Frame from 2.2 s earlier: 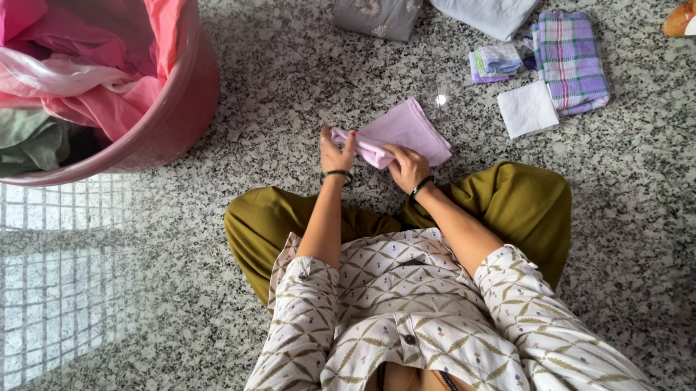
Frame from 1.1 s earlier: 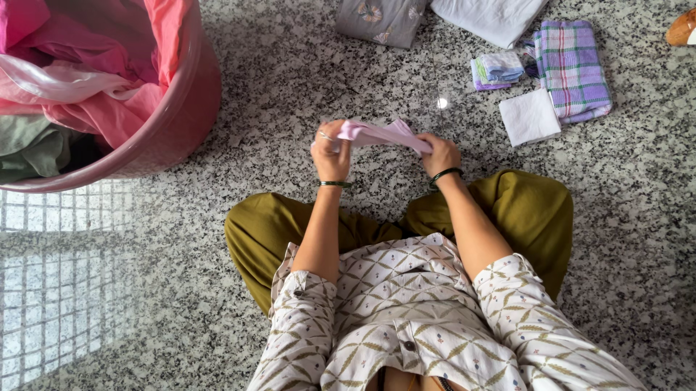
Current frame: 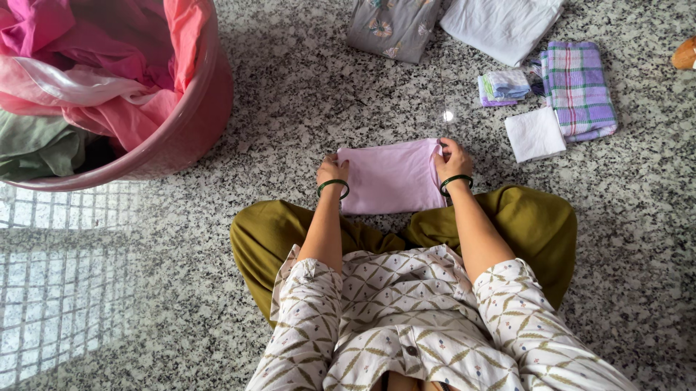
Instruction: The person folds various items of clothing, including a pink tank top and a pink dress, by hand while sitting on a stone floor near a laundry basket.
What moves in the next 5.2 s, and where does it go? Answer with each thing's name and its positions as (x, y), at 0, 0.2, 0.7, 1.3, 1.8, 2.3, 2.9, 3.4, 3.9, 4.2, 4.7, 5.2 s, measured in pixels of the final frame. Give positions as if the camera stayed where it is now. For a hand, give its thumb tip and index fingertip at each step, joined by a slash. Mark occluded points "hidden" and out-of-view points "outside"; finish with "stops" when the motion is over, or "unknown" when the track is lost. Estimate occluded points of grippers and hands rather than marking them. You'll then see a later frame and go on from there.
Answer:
left hand: (348, 159)/(335, 154) (347, 158)/(337, 155) (345, 161)/(337, 157) (384, 186)/(379, 156) (383, 191)/(378, 162) (389, 200)/(372, 156) (391, 205)/(370, 155) (381, 183)/(377, 149) (383, 198)/(380, 160) (390, 201)/(377, 159) (386, 205)/(372, 156) (386, 216)/(371, 158)
right hand: (431, 148)/(439, 134) (430, 149)/(433, 137) (428, 155)/(437, 135) (418, 159)/(434, 136) (384, 176)/(385, 151) (389, 190)/(414, 146) (402, 191)/(432, 142) (393, 202)/(410, 146) (383, 210)/(388, 164) (383, 211)/(395, 160) (384, 211)/(404, 157) (402, 200)/(429, 150)

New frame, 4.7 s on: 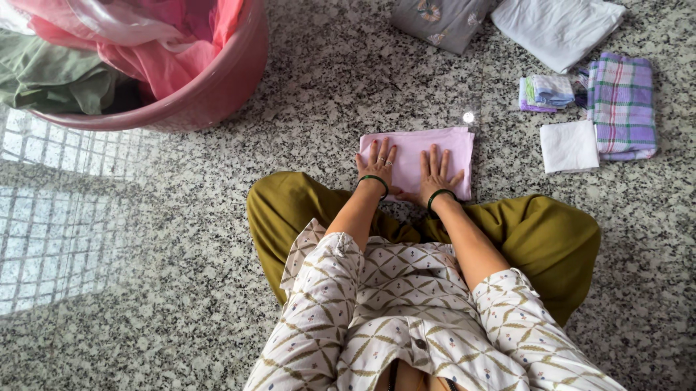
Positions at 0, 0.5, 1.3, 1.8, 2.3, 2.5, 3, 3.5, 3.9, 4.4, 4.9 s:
light pink folded tank top: (416, 165) (416, 165) (416, 165) (416, 165) (416, 165) (416, 165) (416, 165) (413, 173) (417, 177) (437, 113) (435, 133)
left hand: (400, 195)/(394, 145) (399, 207)/(392, 146) (397, 207)/(391, 146) (396, 206)/(391, 147) (399, 204)/(392, 146) (398, 207)/(391, 147) (399, 167)/(384, 138) (378, 151)/(362, 141) (382, 151)/(372, 149) (389, 129)/(385, 117) (402, 158)/(402, 144)
right hand: (398, 202)/(426, 150) (418, 193)/(452, 147) (475, 189)/(452, 150) (409, 177)/(415, 143) (412, 179)/(431, 145) (433, 161)/(458, 137) (437, 155)/(455, 137) (443, 154)/(467, 127) (450, 151)/(460, 145) (490, 130)/(495, 128) (439, 153)/(432, 137)

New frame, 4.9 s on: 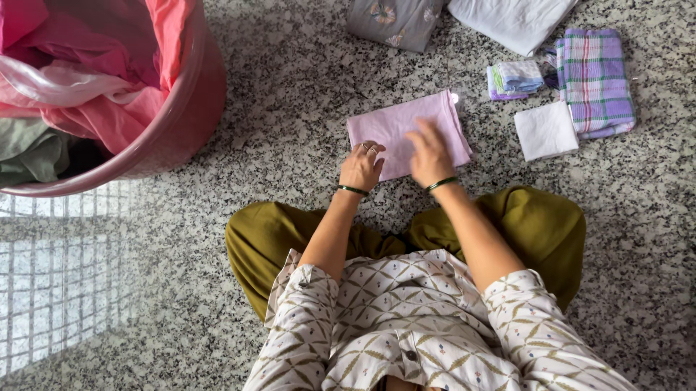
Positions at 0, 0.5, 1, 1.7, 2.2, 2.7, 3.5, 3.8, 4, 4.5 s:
left hand: (383, 162)/(380, 148) (384, 179)/(375, 147) (393, 162)/(379, 138) (401, 180)/(382, 142) (385, 154)/(356, 128) (372, 157)/(360, 154) (392, 165)/(388, 142) (387, 162)/(380, 141) stops
right hand: (419, 152)/(409, 137) (406, 162)/(426, 133) (403, 150)/(416, 125) (407, 141)/(421, 109) (413, 152)/(420, 129) (371, 195)/(374, 159) (387, 176)/(397, 141) (386, 167)/(397, 137) (392, 162)/(397, 153) (396, 156)/(397, 158)

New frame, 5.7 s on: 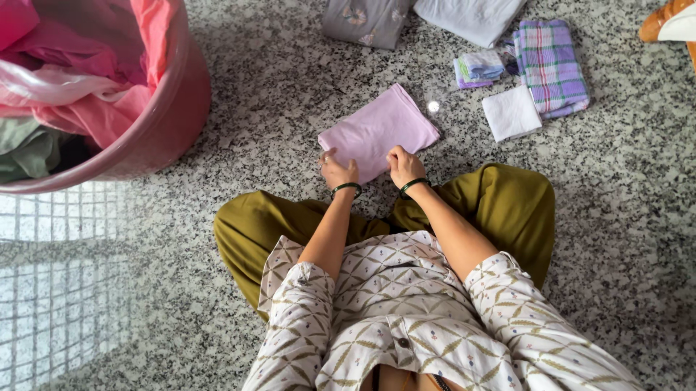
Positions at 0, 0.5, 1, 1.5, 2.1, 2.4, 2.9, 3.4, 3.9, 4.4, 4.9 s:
left hand: (351, 158)/(333, 147) (354, 157)/(341, 147) (357, 159)/(344, 149) (356, 159)/(343, 149) (357, 159)/(344, 149) (357, 159)/(344, 150) (356, 159)/(343, 150) (357, 157)/(327, 154) (361, 157)/(350, 160) (366, 160)/(356, 165) (365, 159)/(358, 163)
right hand: (386, 153)/(390, 152) (382, 162)/(390, 162) (387, 166)/(389, 166) (388, 166)/(389, 166) (388, 165)/(390, 164) (384, 163)/(389, 160) (382, 161)/(389, 160) (377, 159)/(388, 161) (376, 159)/(385, 162) (378, 161)/(385, 163) (384, 156)/(384, 153)

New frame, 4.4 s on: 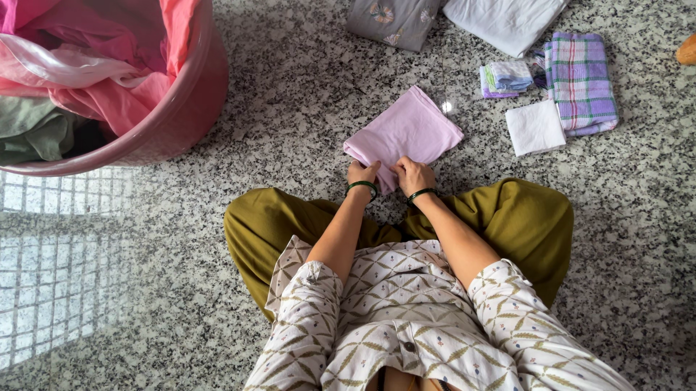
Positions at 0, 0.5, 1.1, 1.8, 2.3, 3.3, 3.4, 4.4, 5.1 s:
light pink folded tank top: (402, 136) (403, 135) (408, 134) (373, 159) (396, 147) (388, 152) stops
left hand: (379, 161)/(367, 165) (378, 160)/(370, 163) (371, 142)/(400, 154) (325, 139)/(350, 131) (343, 134)/(342, 134) (377, 163)/(353, 139) (375, 163)/(349, 139) (389, 159)/(380, 136) (361, 141)/(330, 127)
right hand: (391, 163)/(398, 166) (398, 159)/(398, 156) (403, 147)/(406, 146) (387, 150)/(377, 153) (444, 133)/(442, 126) (401, 164)/(428, 135) (402, 164)/(431, 135) (388, 174)/(396, 138) (399, 161)/(434, 125)

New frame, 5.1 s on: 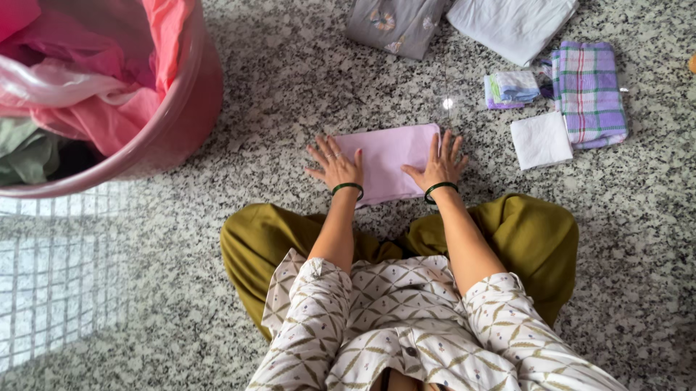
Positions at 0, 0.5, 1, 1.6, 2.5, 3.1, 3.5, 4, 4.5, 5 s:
light pink folded tank top: (387, 165) (387, 165) (387, 165) (387, 165) (401, 150) (417, 154) stops
left hand: (361, 149)/(328, 134) (390, 191)/(380, 160) (384, 196)/(375, 159) (361, 148)/(324, 135) (373, 159)/(353, 142) (335, 154)/(354, 159) (392, 174)/(382, 143) (399, 193)/(393, 161) (409, 205)/(393, 163) (408, 206)/(394, 165)
right hand: (399, 169)/(436, 132) (395, 192)/(388, 159) (399, 201)/(399, 159) (424, 159)/(448, 142) (436, 139)/(435, 134) (377, 209)/(372, 170) (393, 170)/(399, 146) (380, 176)/(387, 146) (399, 161)/(415, 125) (414, 151)/(439, 111)

